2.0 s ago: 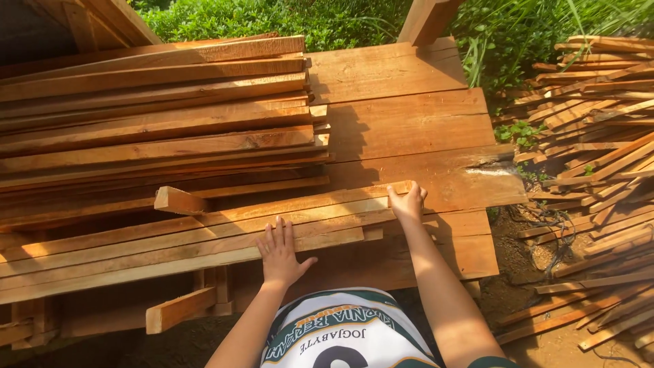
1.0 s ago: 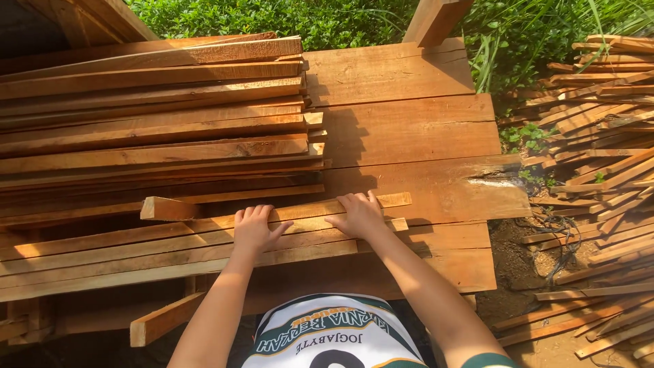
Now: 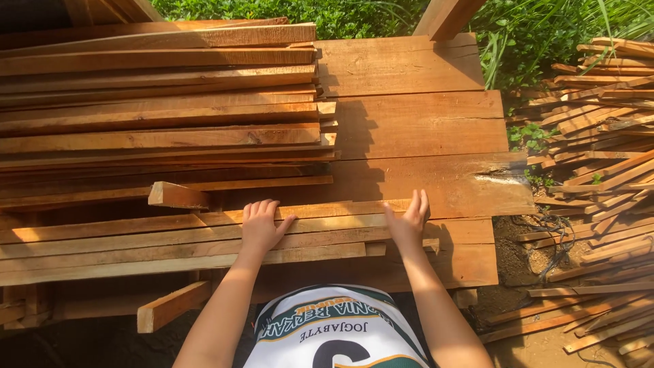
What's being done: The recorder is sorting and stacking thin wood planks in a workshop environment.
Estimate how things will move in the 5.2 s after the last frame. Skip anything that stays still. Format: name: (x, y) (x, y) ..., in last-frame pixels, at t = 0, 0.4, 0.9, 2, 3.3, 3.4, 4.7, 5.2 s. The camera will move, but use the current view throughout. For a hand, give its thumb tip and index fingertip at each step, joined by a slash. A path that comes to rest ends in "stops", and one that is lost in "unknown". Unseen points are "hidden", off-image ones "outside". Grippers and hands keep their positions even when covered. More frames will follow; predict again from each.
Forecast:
orange-brown wood plank: (209, 219) (209, 219) (206, 222) (185, 218) (176, 217) stops
reddish wood plank: hidden hidden (221, 219) (209, 212) (195, 216) (193, 215) (203, 213) (203, 213)
left hand: (295, 217)/(277, 204) (293, 218)/(275, 201) (283, 219)/(260, 201) (275, 214)/(264, 201) (278, 214)/(267, 202) (277, 215)/(266, 203) (276, 213)/(267, 201) (273, 210)/(266, 203)
right hand: (383, 205)/(413, 189) (392, 201)/(411, 199) (343, 216)/(361, 205) (351, 202)/(365, 200) (342, 197)/(347, 203) (344, 197)/(347, 204) (383, 209)/(385, 198) (375, 218)/(379, 221)

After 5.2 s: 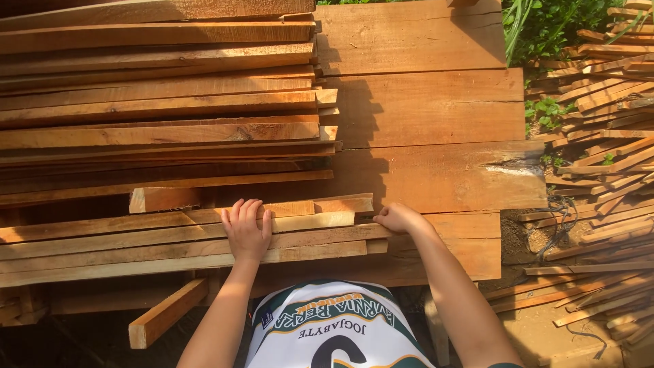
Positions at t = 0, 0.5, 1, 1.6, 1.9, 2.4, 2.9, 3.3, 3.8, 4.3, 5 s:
brown wood plank: (206, 247) (206, 247) (206, 247) (206, 247) (206, 247) (206, 247) (213, 250) (202, 260) (199, 266) (180, 270) (174, 257)
left hand: (270, 211)/(261, 202) (270, 212)/(263, 203) (271, 212)/(263, 203) (277, 212)/(269, 201) (276, 209)/(269, 199) (276, 208)/(269, 198) (274, 210)/(267, 200) (265, 221)/(248, 207) (254, 224)/(243, 215) (253, 230)/(234, 216) (265, 227)/(247, 211)
right hand: (377, 221)/(381, 222) (362, 216)/(367, 217) (377, 216)/(376, 215) (389, 217)/(389, 212) (370, 214)/(370, 209) (369, 212)/(368, 207) (413, 210)/(419, 206) (389, 221)/(400, 216) (357, 233)/(372, 227) (368, 222)/(362, 222) (372, 218)/(365, 221)

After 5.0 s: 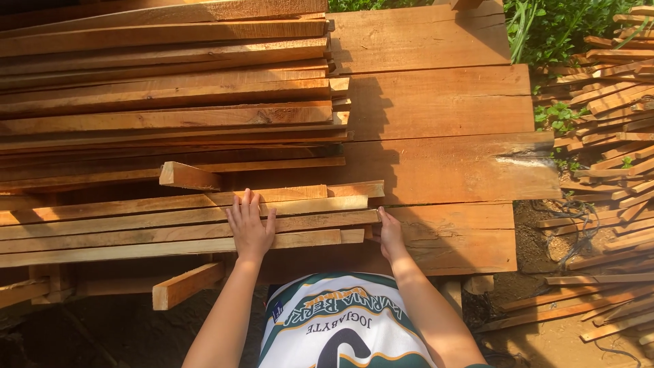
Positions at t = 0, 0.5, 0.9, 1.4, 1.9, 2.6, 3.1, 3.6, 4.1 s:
brown wood plank: (190, 232) (206, 229) stops
right hand: (380, 206)/(374, 210) (392, 204)/(385, 211) (401, 170)/(375, 184) (400, 177)/(376, 193) (388, 173)/(375, 186) (356, 236)/(359, 225) (379, 234)/(378, 220) (385, 192)/(384, 194) (383, 202)/(377, 200)

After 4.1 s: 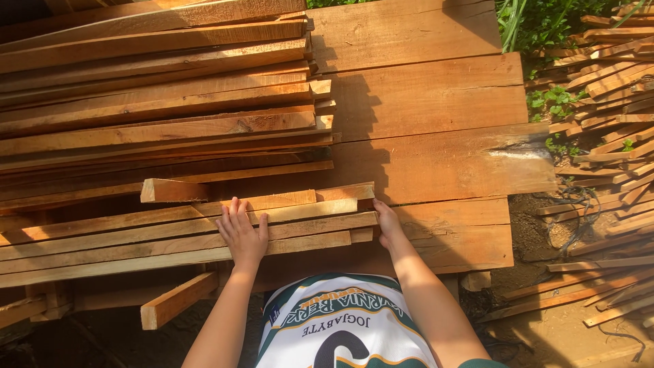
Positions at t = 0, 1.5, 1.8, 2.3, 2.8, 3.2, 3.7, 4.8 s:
right hand: (376, 200)/(371, 199) (378, 193)/(372, 198) (381, 194)/(385, 185) (370, 199)/(367, 180) (376, 165)/(374, 163) (379, 174)/(382, 178) (345, 213)/(350, 201) (345, 209)/(347, 204)

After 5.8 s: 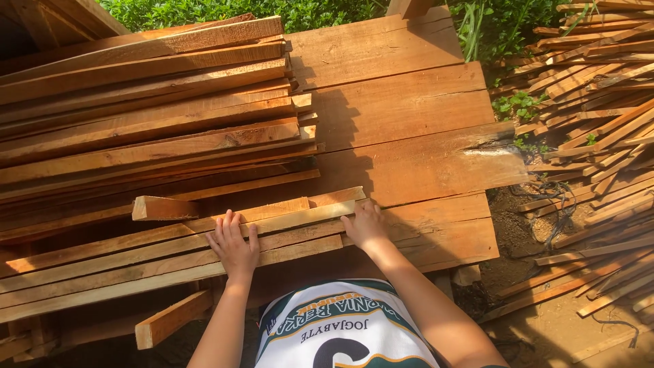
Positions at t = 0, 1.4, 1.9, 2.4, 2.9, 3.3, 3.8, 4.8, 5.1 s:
right hand: (343, 219)/(356, 213) (350, 180)/(353, 179) (359, 171)/(348, 177) (386, 170)/(371, 177) (360, 186)/(358, 195) (357, 214)/(368, 209) (362, 222)/(365, 212) (370, 224)/(365, 210) (393, 190)/(389, 187)

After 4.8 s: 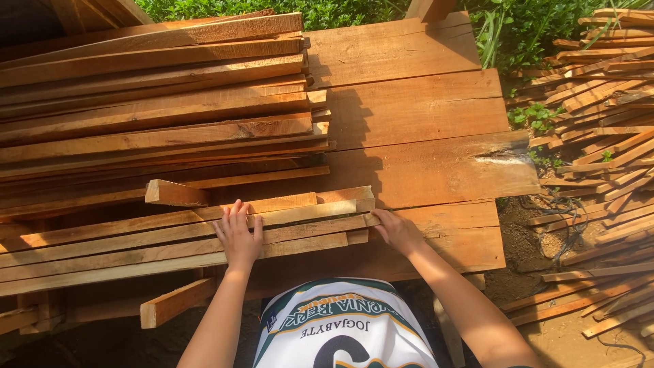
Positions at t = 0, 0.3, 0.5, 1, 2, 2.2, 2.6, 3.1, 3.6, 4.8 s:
orange-brown wood plank: (161, 220) (161, 220) (161, 220) (161, 220) (161, 220) (161, 220) (161, 220) (161, 220) (170, 215) (176, 212)
left hand: (260, 217)/(249, 206) (258, 219)/(247, 207) (259, 219)/(248, 205) (259, 219)/(248, 206) (258, 219)/(247, 206) (259, 218)/(248, 205) (258, 218)/(246, 205) (283, 207)/(269, 195) (287, 206)/(279, 200) (318, 196)/(307, 194)
right hand: (378, 227)/(373, 213) (404, 195)/(399, 192) (359, 191)/(370, 189) (360, 243)/(365, 230) (390, 218)/(387, 203) (369, 197)/(370, 194) (369, 187)/(367, 191) (362, 185)/(364, 183) (363, 184)/(358, 182) (363, 183)/(357, 181)

